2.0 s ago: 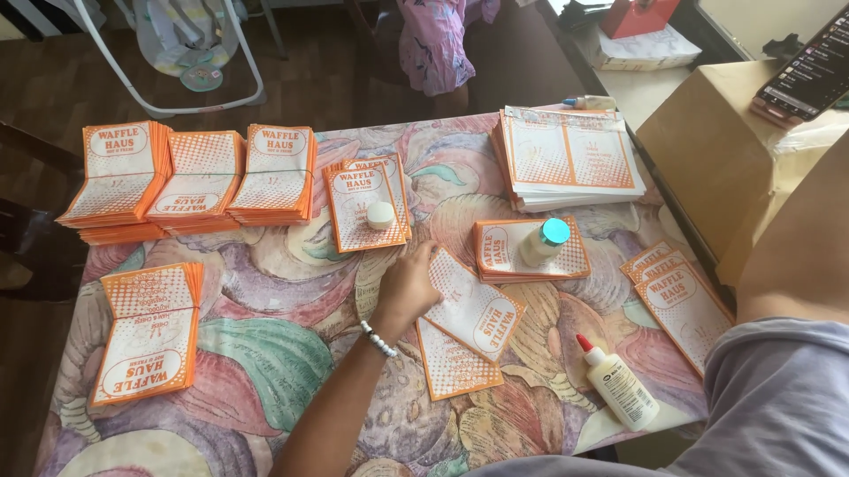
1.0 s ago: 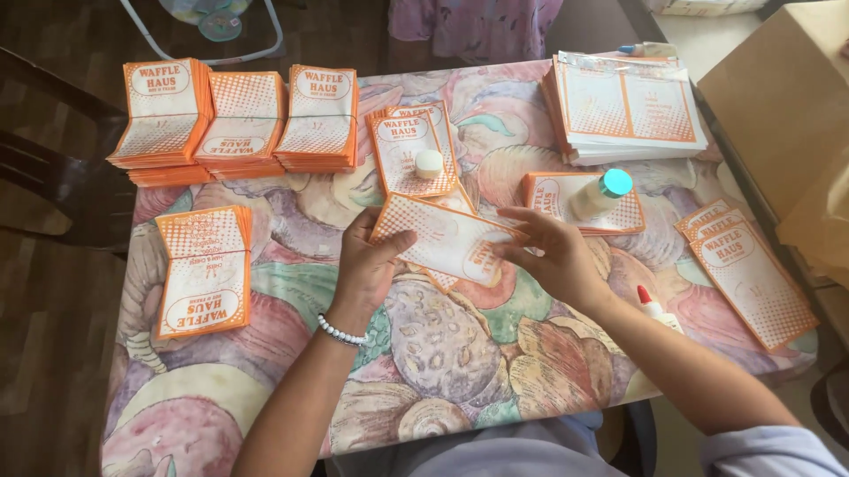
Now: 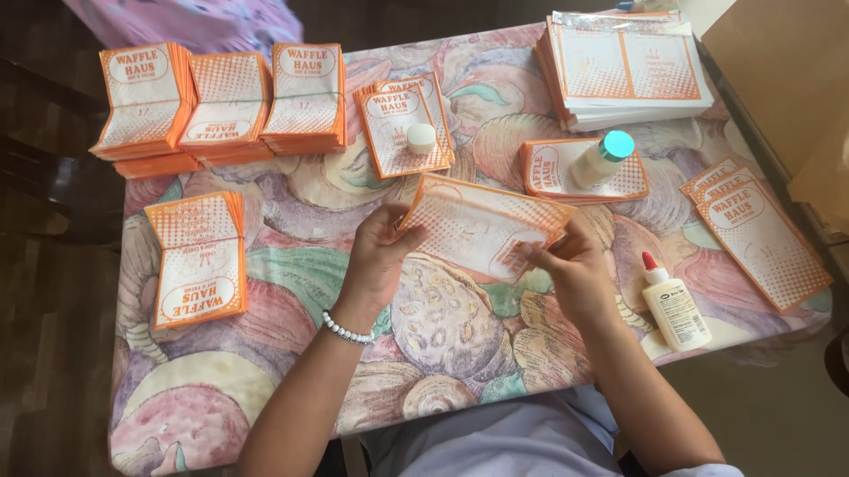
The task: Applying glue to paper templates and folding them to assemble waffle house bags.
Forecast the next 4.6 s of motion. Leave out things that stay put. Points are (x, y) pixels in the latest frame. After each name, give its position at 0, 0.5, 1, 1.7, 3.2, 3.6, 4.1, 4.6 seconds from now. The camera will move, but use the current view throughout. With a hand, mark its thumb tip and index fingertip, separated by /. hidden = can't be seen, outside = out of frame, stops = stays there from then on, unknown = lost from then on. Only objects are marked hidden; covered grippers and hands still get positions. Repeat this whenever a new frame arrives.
orange and white Waffle Haus paper bag: (480, 232) (487, 243) (508, 240) (516, 250) (496, 267) (496, 268) (492, 266) (496, 242)
orange and white Waffle Haus paper bag: (488, 196) (492, 208) (484, 201) (476, 209) (439, 233) stops
left hand: (426, 230)/(415, 210) (443, 238)/(432, 226) (447, 229)/(440, 224) (452, 238)/(444, 223) (458, 259)/(449, 225) (454, 253)/(456, 246) (453, 252)/(453, 248) (442, 238)/(438, 229)
right hand: (520, 249)/(531, 204) (537, 239)/(551, 217) (570, 235)/(575, 228) (567, 244)/(580, 221) (479, 232)/(482, 223) (484, 221)/(488, 217) (463, 255)/(470, 207) (561, 186)/(555, 183)

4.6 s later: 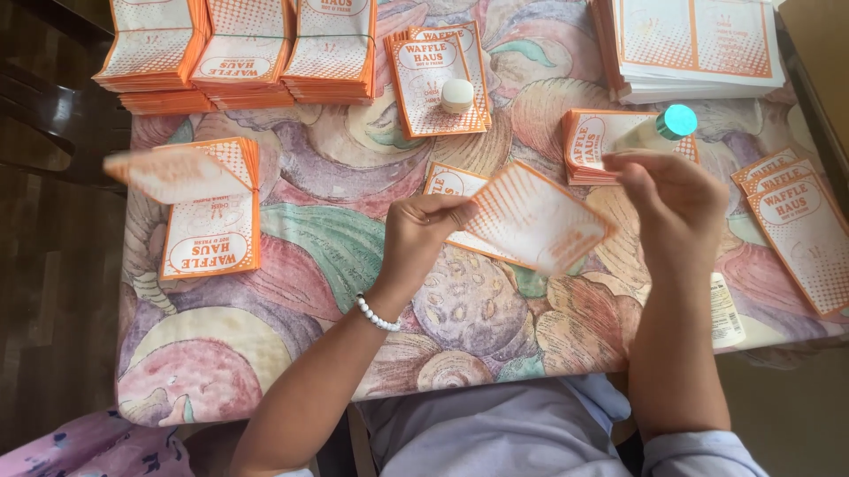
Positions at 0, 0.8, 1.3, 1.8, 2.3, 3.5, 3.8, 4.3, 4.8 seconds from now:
orange and white Waffle Haus paper bag: (536, 219) (569, 218) (761, 218) (790, 231) stops
orange and white Waffle Haus paper bag: (467, 212) (467, 212) (499, 214) (492, 221) (530, 223) (526, 223) (526, 225) (510, 211) (510, 211)
white glue bottle with red tip: (724, 309) (724, 309) (724, 309) (724, 309) (724, 309) (724, 309) (704, 301) (759, 293) (721, 237)
left hand: (477, 209)/(473, 198) (530, 226)/(529, 216) (507, 226)/(491, 199) (470, 266)/(485, 174) (496, 239)/(503, 195) (479, 260)/(464, 239) (515, 283)/(529, 229) (475, 270)/(513, 239) (477, 260)/(516, 238)
right hand: (621, 162)/(613, 159) (630, 221)/(690, 147) (793, 231)/(809, 173) (657, 267)/(690, 229) (571, 226)/(574, 184) (600, 237)/(664, 191) (682, 320)/(725, 274) (750, 318)/(762, 297) (690, 250)/(714, 242)

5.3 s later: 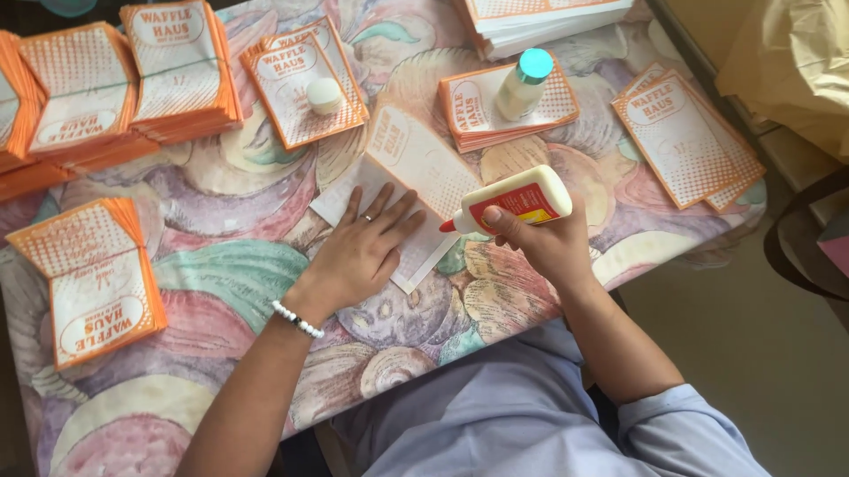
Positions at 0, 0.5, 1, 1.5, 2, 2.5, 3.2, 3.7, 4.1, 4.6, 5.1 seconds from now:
orange and white Waffle Haus paper bag: (407, 192) (407, 192) (407, 192) (407, 192) (407, 192) (407, 192) (407, 192) (407, 192) (407, 192) (405, 199) (395, 208)
white glue bottle with red tip: (512, 204) (509, 216) (454, 256) (471, 240) (479, 234) (485, 230) (465, 248) (489, 230) (498, 218) (539, 199) (555, 207)
left hand: (398, 249)/(429, 216) (395, 258)/(432, 211) (398, 281)/(438, 222) (398, 281)/(437, 223) (399, 280)/(436, 223) (406, 282)/(439, 222) (411, 281)/(435, 220) (407, 283)/(436, 222) (407, 283)/(434, 221) (421, 285)/(430, 222) (454, 243)/(437, 195)
right hand: (482, 216)/(494, 198) (474, 234)/(492, 199) (436, 276)/(447, 252) (456, 252)/(465, 240) (467, 250)/(477, 233) (467, 241)/(487, 230) (451, 238)/(494, 205) (468, 221)/(489, 228) (476, 213)/(497, 224) (526, 190)/(540, 191) (539, 196)/(573, 190)

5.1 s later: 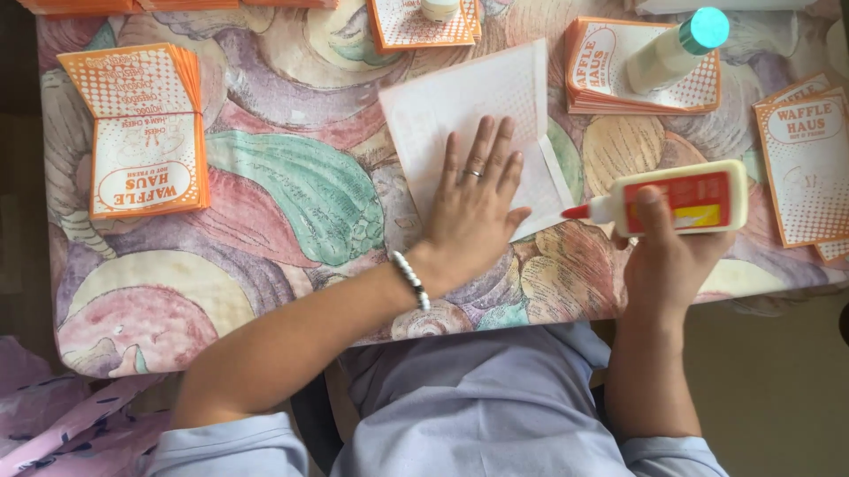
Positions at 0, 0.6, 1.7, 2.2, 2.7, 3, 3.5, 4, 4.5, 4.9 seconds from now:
orange and white Waffle Haus paper bag: (475, 152) (464, 169) (476, 159) stops
white glue bottle with red tip: (673, 201) (524, 262) (567, 244) (600, 232) (619, 224) (593, 231) (620, 222) (654, 202) (641, 209) (708, 192)
left hand: (528, 209)/(525, 151) (473, 228)/(492, 197) (464, 255)/(495, 210) stops
right hand: (649, 185)/(687, 189) (505, 249)/(533, 238) (531, 247)/(558, 231) (546, 240)/(570, 225) (587, 210)/(630, 202) (565, 221)/(590, 214) (590, 210)/(643, 192) (623, 189)/(641, 204) (616, 189)/(631, 209) (714, 181)/(718, 176)

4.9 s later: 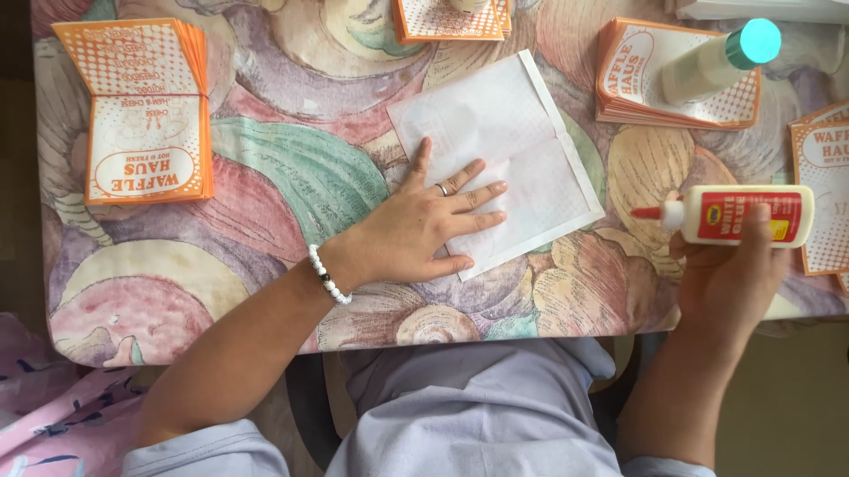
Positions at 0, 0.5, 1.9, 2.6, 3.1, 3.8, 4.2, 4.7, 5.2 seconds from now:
orange and white Waffle Haus paper bag: (495, 162) (493, 165) (493, 185) (522, 164) (541, 152) (558, 170) (535, 160) (526, 114) (546, 93)
white glue bottle with red tip: (740, 216) (730, 214) (778, 245) stops
left hand: (473, 262)/(504, 216) (473, 196)/(447, 186) (391, 56)/(455, 114) (502, 127)/(510, 114) (529, 115)/(535, 76) (553, 119)/(554, 106) (532, 102)/(535, 85) (475, 54)/outside (470, 23)/(462, 9)
right hand: (744, 202)/(747, 196) (719, 208)/(754, 212) (551, 185)/(552, 175) (625, 105)/(610, 48) (595, 123)/(668, 43) (619, 113)/(734, 9) (542, 106)/(558, 92) (564, 115)/(605, 5) (610, 98)/(664, 1)

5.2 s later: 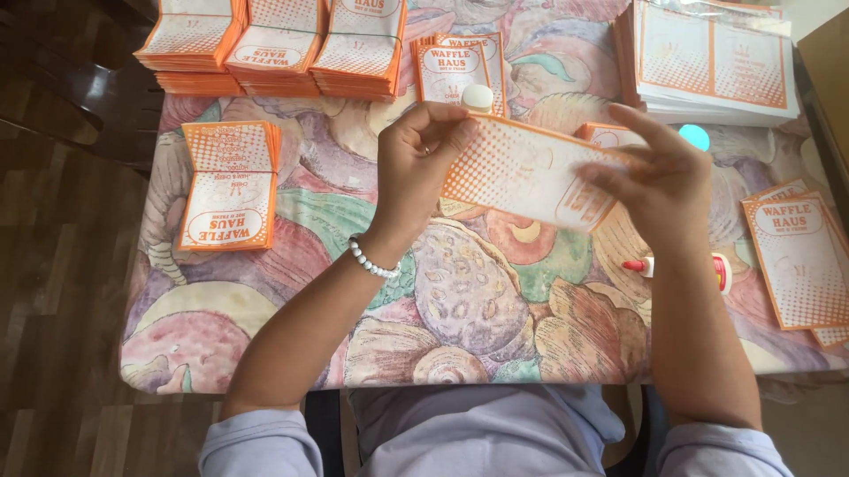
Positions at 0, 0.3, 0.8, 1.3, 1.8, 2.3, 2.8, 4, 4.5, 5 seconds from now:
orange and white Waffle Haus paper bag: (533, 172) (544, 172) (553, 174) (551, 176) (534, 163) (520, 165) (586, 185) (551, 196) (668, 157) (796, 251)
left hand: (475, 127)/(470, 118) (476, 127)/(473, 119) (476, 131)/(470, 124) (475, 132)/(468, 123) (499, 148)/(493, 149) (469, 119)/(466, 120) (484, 167)/(479, 170) (516, 169)/(515, 165) (579, 152)/(574, 149) (586, 229)/(581, 223)
right hand: (580, 176)/(609, 114) (599, 160)/(630, 108) (624, 152)/(652, 116) (621, 151)/(647, 120) (512, 198)/(545, 123) (659, 167)/(660, 174) (594, 201)/(588, 187) (622, 179)/(637, 182) (635, 205)/(642, 180) (794, 244)/outside

